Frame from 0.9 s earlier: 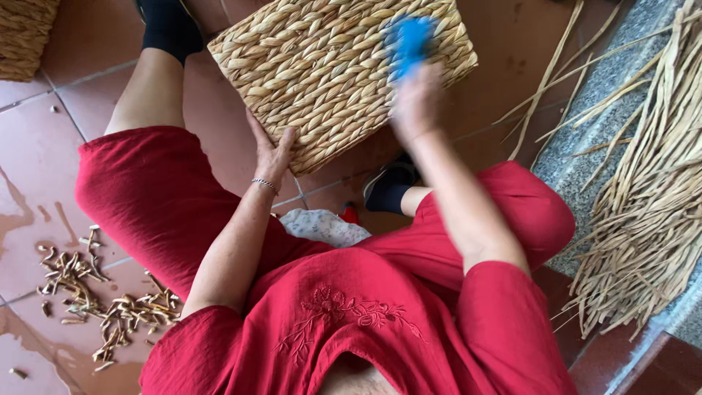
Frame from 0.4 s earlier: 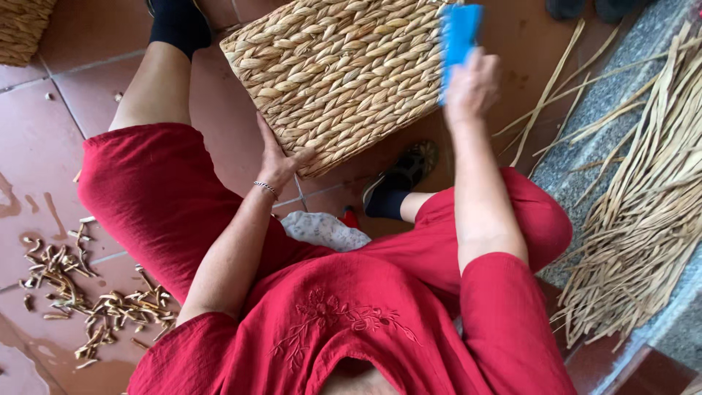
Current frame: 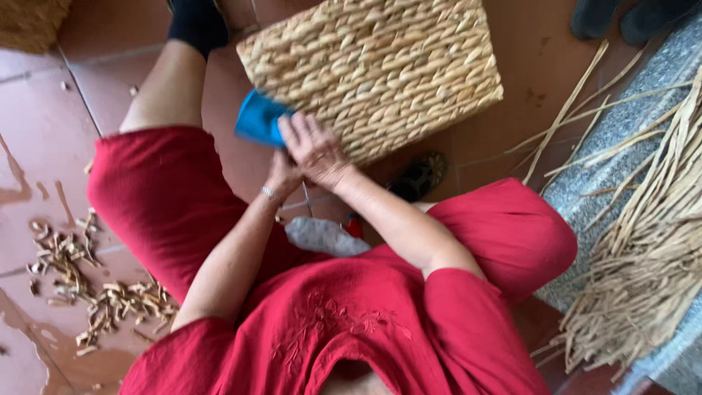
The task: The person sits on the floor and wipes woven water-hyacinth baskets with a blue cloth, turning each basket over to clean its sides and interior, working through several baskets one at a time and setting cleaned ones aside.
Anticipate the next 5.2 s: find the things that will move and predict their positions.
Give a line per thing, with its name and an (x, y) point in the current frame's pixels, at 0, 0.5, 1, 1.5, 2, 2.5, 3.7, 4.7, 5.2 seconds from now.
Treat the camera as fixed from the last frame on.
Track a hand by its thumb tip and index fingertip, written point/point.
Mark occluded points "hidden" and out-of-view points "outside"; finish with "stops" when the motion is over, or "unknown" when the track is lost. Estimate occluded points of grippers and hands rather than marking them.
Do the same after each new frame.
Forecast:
rectangular woven water-hyacinth basket: (371, 72) (368, 81) (370, 80) (367, 76) (375, 60) (393, 68) (391, 69) (377, 71) (387, 56)
blue cloth: (265, 118) outside (304, 31) outside (557, 28) (349, 62) (481, 0) (499, 31) (377, 50)
left hand: (329, 153)/(288, 113) (326, 161)/(267, 118) (324, 160)/(272, 118) (260, 46)/(235, 40) (292, 152)/(250, 119) (324, 167)/(278, 120) (331, 170)/(281, 122) (323, 166)/(268, 119) (319, 162)/(267, 115)
right hand: (297, 121)/(294, 105) outside (333, 46)/(328, 33) outside (573, 10)/(560, 13) (364, 98)/(370, 73) (481, 18)/(489, 3) (496, 47)/(492, 56) (391, 78)/(400, 75)

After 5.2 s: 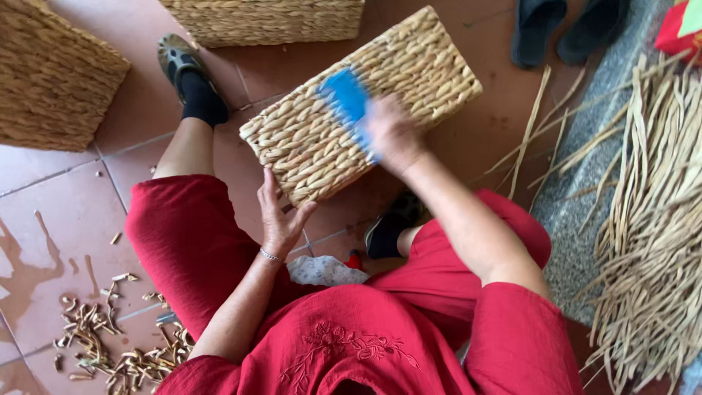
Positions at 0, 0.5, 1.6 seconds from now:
blue cloth: (349, 103) (300, 101) (329, 144)
right hand: (364, 123)/(371, 119) (325, 129)/(323, 121) (354, 163)/(357, 148)

